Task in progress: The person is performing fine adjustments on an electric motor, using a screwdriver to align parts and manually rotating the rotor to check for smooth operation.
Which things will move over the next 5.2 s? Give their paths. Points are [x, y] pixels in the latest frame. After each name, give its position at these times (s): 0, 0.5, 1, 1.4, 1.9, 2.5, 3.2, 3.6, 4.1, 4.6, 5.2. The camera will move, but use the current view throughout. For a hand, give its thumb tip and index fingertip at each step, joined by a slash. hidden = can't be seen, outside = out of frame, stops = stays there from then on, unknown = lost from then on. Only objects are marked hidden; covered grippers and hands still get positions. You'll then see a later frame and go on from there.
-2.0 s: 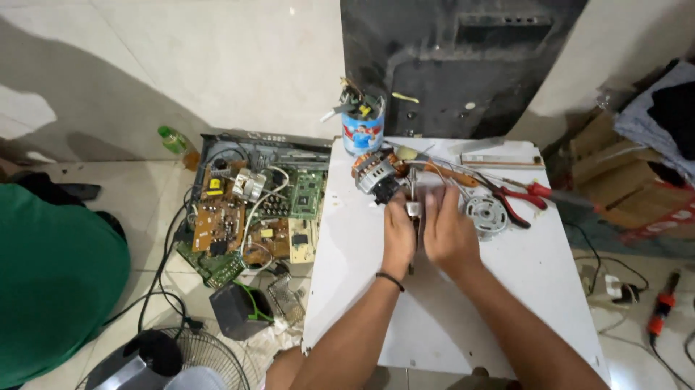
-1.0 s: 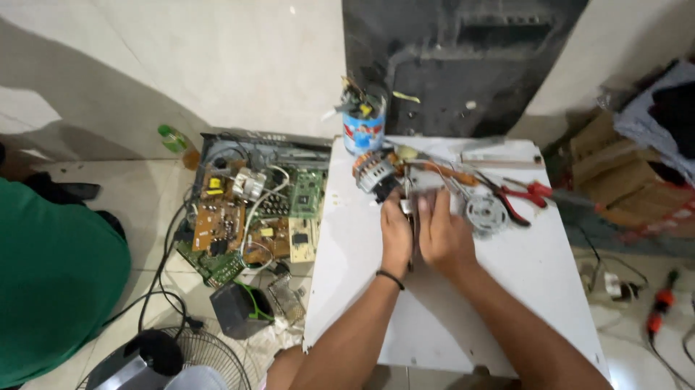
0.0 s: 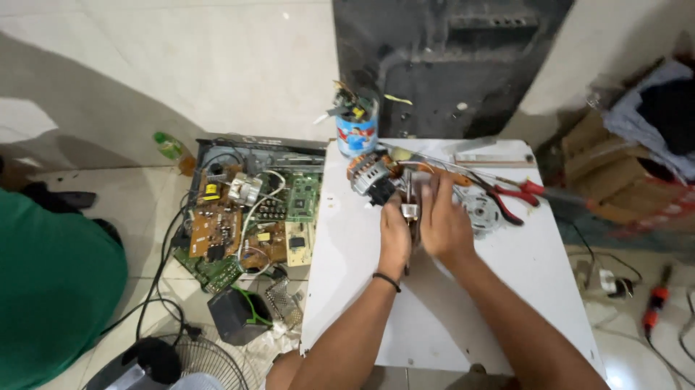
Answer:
metal motor rotor with shaft: [409, 211] [411, 211] [410, 213] [412, 210] [410, 208] [411, 201] [413, 199] [406, 198] [416, 207] [424, 207] [428, 212]
brown folded sandpaper: [424, 188] [423, 189] [422, 189] [425, 189] [435, 201] [446, 199] [443, 200] [441, 201] [426, 207] [429, 193] [441, 194]
left hand: [394, 201]/[407, 191] [396, 200]/[414, 196] [399, 206]/[414, 194] [395, 197]/[416, 199] [394, 190]/[417, 197] [395, 183]/[414, 198] [398, 185]/[418, 185] [415, 190]/[418, 186] [409, 184]/[412, 183] [414, 192]/[428, 197] [419, 196]/[423, 193]
right hand: [421, 191]/[433, 178] [432, 184]/[434, 177] [426, 188]/[432, 179] [424, 186]/[435, 181] [446, 183]/[446, 175] [455, 182]/[459, 179] [451, 182]/[453, 180] [451, 183]/[453, 178] [426, 196]/[434, 183] [431, 183]/[441, 180] [451, 182]/[453, 180]

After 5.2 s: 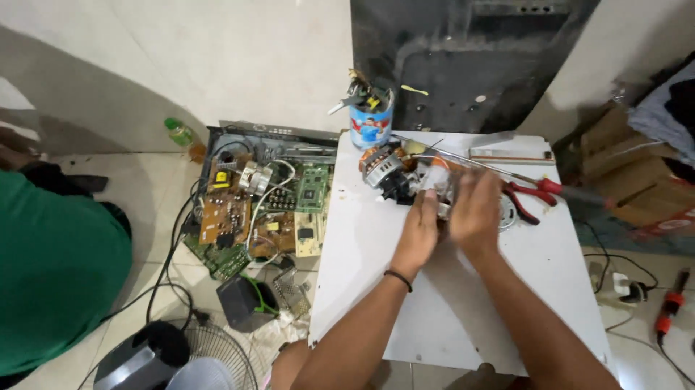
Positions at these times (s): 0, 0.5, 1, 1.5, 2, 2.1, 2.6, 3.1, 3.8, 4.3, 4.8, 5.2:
metal motor rotor with shaft: [442, 210] [440, 210] [443, 211] [444, 215] [442, 215] [442, 213] [439, 213] [439, 212] [437, 206] [396, 187] [409, 192] [400, 184]
brown folded sandpaper: [456, 193] [467, 188] [467, 189] [466, 192] [464, 191] [459, 193] [459, 194] [460, 194] [474, 198] [451, 242] [449, 249] [449, 249]
left hand: [434, 193]/[438, 191] [430, 194]/[445, 197] [431, 193]/[450, 207] [434, 198]/[447, 196] [432, 197]/[437, 191] [427, 196]/[436, 190] [428, 195]/[438, 193] [427, 193]/[432, 190] [419, 186]/[444, 203] [392, 177]/[403, 172] [409, 180]/[420, 180] [406, 179]/[411, 174]
right hand: [468, 180]/[469, 179] [451, 188]/[453, 189] [454, 185]/[455, 185] [458, 181]/[468, 173] [464, 174]/[466, 178] [458, 186]/[467, 178] [459, 189]/[457, 189] [457, 182]/[459, 180] [485, 175]/[484, 178] [424, 226]/[428, 214] [519, 178]/[523, 168] [479, 182]/[483, 176]

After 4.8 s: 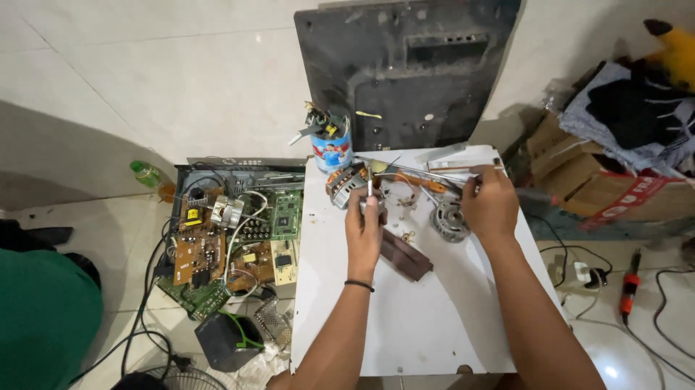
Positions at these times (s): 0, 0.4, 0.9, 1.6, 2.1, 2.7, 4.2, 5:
metal motor rotor with shaft: [371, 208] [361, 201] [364, 204] [345, 194] [381, 198] [385, 198] [415, 221] [410, 218]
round silver motor end cover: [451, 219] [451, 219] [446, 218] [447, 216] [447, 216] [434, 213] [446, 202] [415, 207]
left hand: [370, 196]/[380, 196] [366, 197]/[371, 191] [365, 199]/[375, 195] [349, 193]/[337, 177] [405, 208]/[374, 184] [406, 209]/[378, 185] [432, 233]/[412, 205] [422, 232]/[402, 203]
right hand: [472, 183]/[474, 174] [438, 190]/[441, 185] [440, 233]/[444, 203] [427, 212]/[437, 188] [432, 235]/[443, 205] [422, 218]/[431, 192] [476, 191]/[449, 176] [430, 226]/[433, 186]

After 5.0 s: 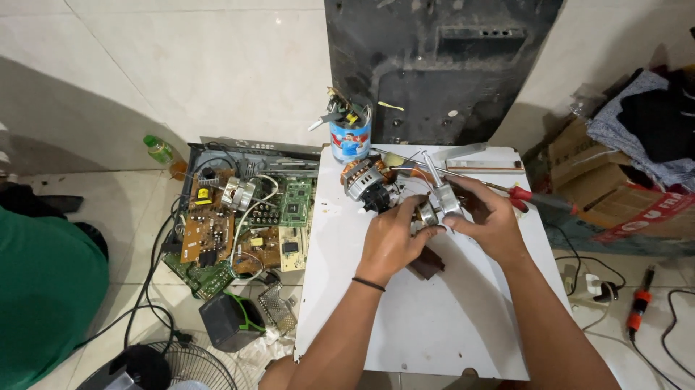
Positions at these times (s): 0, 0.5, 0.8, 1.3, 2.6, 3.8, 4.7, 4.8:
round silver motor end cover: [445, 203] [444, 204] [441, 207] [440, 208] [431, 216] [449, 200] [443, 207] [444, 206]
left hand: [438, 230]/[420, 199] [441, 230]/[418, 201] [438, 231]/[420, 202] [441, 232]/[419, 202] [433, 239]/[418, 213] [418, 217]/[417, 214] [429, 225]/[422, 214] [424, 221]/[423, 213]
right hand: [446, 224]/[453, 184] [444, 227]/[450, 185] [440, 233]/[443, 187] [436, 234]/[439, 186] [428, 244]/[432, 190] [445, 226]/[461, 178] [438, 233]/[452, 181] [439, 232]/[453, 179]

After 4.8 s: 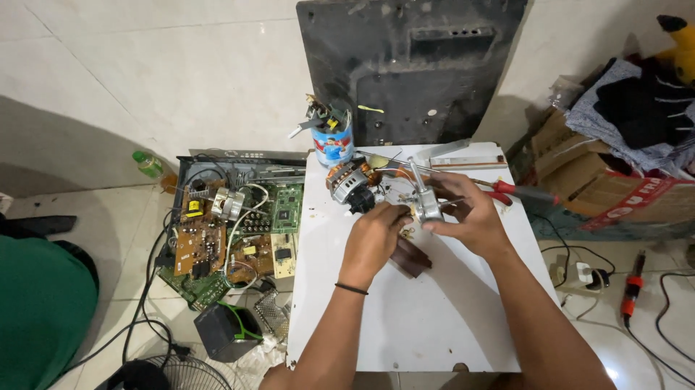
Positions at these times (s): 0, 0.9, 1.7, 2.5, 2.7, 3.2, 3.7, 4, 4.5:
metal motor rotor with shaft: [414, 210] [408, 217] [411, 215] [403, 202] [389, 195] [409, 196] stops
round silver motor end cover: [428, 205] [422, 212] [422, 210] [412, 200] [397, 191] [420, 196] stops
left hand: [409, 221]/[408, 213] [417, 228]/[404, 200] [418, 228]/[411, 204] [411, 217]/[397, 191] [397, 209]/[379, 184] [407, 206]/[409, 183] [427, 215]/[410, 201] [423, 216]/[404, 189] [424, 218]/[401, 182]
right hand: [424, 231]/[435, 178] [429, 238]/[425, 190] [426, 238]/[434, 178] [421, 223]/[418, 211] [437, 211]/[427, 204] [437, 201]/[432, 193] [442, 194]/[437, 191] [437, 199]/[433, 198] [436, 198]/[433, 200]

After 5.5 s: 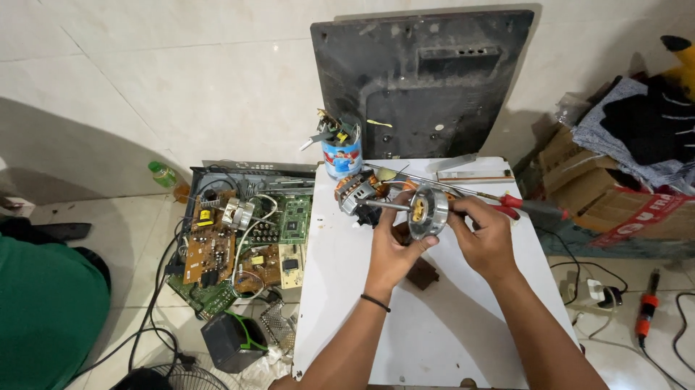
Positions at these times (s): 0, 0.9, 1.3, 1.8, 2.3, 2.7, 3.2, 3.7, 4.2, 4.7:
metal motor rotor with shaft: [418, 210] [408, 206] [411, 207] [414, 209] [408, 206] [407, 207] [404, 213] [434, 249] [438, 247] [456, 226]
round silver motor end cover: [428, 212] [419, 209] [422, 210] [423, 211] [419, 209] [418, 210] [415, 213] [442, 262] [443, 261] [453, 243]
left hand: [439, 240]/[411, 195] [428, 233]/[401, 191] [431, 235]/[405, 193] [433, 237]/[405, 194] [426, 235]/[401, 195] [426, 232]/[402, 193] [427, 230]/[402, 195] [447, 256]/[426, 270] [449, 265]/[427, 268] [479, 292]/[456, 217]
right hand: [449, 212]/[446, 216] [443, 213]/[442, 208] [452, 209]/[447, 222] [450, 209]/[446, 222] [448, 212]/[444, 229] [445, 211]/[443, 210] [439, 217]/[437, 222] [434, 217]/[429, 222] [437, 207]/[433, 215] [471, 192]/[464, 200]

